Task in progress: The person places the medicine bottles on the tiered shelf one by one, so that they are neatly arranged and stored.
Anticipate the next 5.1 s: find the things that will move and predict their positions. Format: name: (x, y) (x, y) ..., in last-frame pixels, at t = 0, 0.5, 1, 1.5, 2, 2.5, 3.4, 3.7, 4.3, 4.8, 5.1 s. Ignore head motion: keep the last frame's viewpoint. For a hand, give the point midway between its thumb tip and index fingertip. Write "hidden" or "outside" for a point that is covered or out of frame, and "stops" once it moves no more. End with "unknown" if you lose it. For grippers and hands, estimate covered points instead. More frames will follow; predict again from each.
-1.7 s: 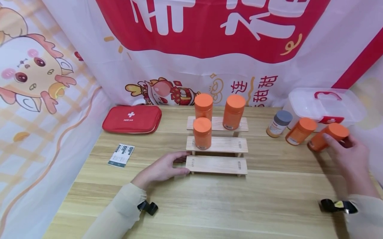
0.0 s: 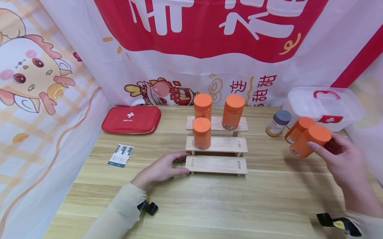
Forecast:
orange medicine bottle: (310, 141) (295, 139) (279, 136) (260, 134) (244, 133) (234, 135) stops
right hand: (310, 134) (295, 132) (280, 129) (261, 129) (243, 129) (233, 129) stops

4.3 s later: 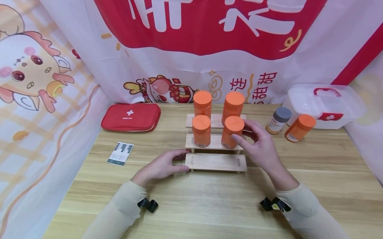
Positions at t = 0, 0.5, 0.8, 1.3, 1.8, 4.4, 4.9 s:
right hand: (232, 127) (232, 127) (233, 127) (254, 127) (284, 128) unknown

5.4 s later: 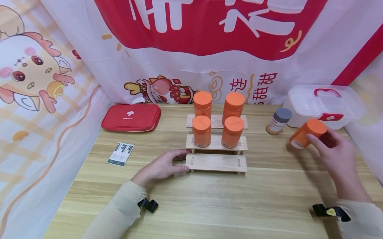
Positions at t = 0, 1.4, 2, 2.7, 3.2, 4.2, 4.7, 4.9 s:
orange medicine bottle: hidden (274, 145) (250, 151) (218, 156) (207, 154) (203, 153) stops

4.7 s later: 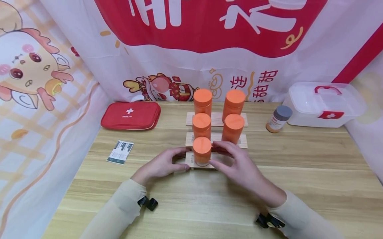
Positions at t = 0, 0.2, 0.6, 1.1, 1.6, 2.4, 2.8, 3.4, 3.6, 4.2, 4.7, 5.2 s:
gray-capped medicine bottle: (278, 119) (278, 119) (278, 119) (278, 119) (278, 119) (278, 119) (278, 119) (278, 119) (278, 120) (281, 124) (281, 129) (274, 136)
right hand: (208, 152) (218, 153) (239, 148) (271, 129) (288, 120) (280, 113) (279, 111) (278, 111) (279, 111) (285, 116) (285, 122) (278, 130)

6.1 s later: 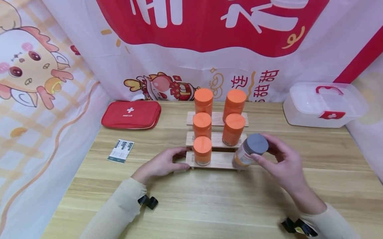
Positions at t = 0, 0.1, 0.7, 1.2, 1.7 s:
gray-capped medicine bottle: (250, 151) (246, 151) (233, 155) stops
right hand: (253, 145) (249, 146) (234, 151) stops

